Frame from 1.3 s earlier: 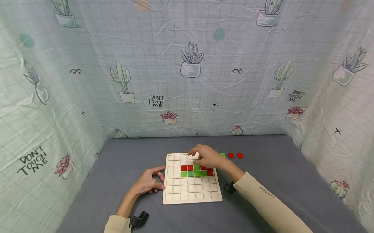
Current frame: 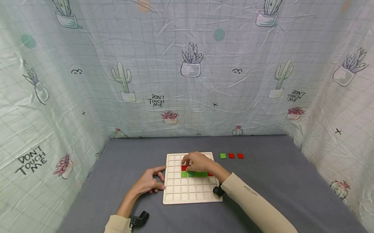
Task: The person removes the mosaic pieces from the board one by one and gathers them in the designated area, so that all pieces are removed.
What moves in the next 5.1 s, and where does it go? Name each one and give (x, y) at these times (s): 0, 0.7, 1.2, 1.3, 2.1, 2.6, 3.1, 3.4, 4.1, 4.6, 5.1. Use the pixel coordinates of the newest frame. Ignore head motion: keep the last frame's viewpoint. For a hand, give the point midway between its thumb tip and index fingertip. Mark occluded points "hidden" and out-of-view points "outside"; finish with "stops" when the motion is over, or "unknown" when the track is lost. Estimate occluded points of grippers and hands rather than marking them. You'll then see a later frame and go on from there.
red square tile: (184, 168) (184, 168) (184, 168) (184, 168) (184, 168) (184, 168) (190, 165) (197, 163) (209, 159) (218, 158) (226, 157)
right hand: (182, 168) (181, 169) (181, 169) (182, 169) (182, 168) (182, 167) (188, 164) (194, 162) (207, 159) (216, 157) (225, 156)

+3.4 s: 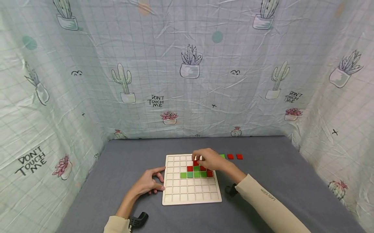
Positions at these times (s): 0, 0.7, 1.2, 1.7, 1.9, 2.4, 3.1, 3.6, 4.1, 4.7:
red square tile: (196, 163) (208, 159) (217, 159) (225, 157) (228, 157) (237, 155) (248, 155) stops
right hand: (194, 162) (206, 159) (215, 158) (224, 156) (227, 156) (236, 154) (246, 154) (248, 155) stops

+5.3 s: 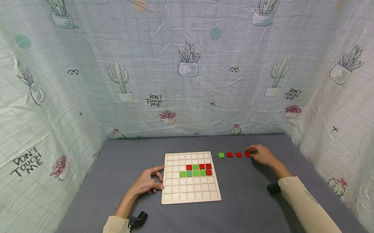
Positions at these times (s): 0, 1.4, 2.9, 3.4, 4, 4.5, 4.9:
right hand: (247, 154) (218, 153) (187, 167) (182, 171) (181, 176) stops

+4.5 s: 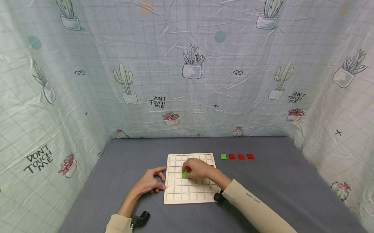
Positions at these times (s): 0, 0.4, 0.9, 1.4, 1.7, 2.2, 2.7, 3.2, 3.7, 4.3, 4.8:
green square tile: (184, 175) (185, 175) (185, 174) (185, 174) (189, 171) (201, 167) (213, 164) (223, 165) stops
right hand: (183, 176) (183, 175) (183, 174) (183, 172) (187, 170) (199, 166) (212, 164) (222, 164) (226, 164) (225, 167) (224, 167)

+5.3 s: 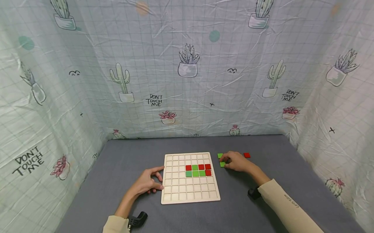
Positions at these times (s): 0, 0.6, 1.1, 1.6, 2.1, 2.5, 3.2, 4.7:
right hand: (221, 165) (221, 166) (222, 163) (213, 160) (200, 160) (190, 163) (187, 169) (193, 166)

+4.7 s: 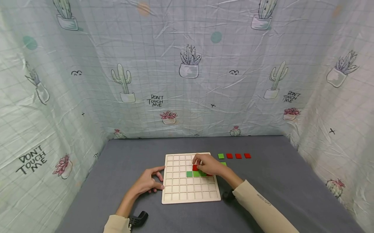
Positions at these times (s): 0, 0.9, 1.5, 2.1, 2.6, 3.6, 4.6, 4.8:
red square tile: (195, 168) (209, 165) (222, 164) (232, 163) stops
right hand: (194, 166) (208, 164) (222, 162) (230, 161) (232, 164) (232, 164) (230, 158) (225, 157)

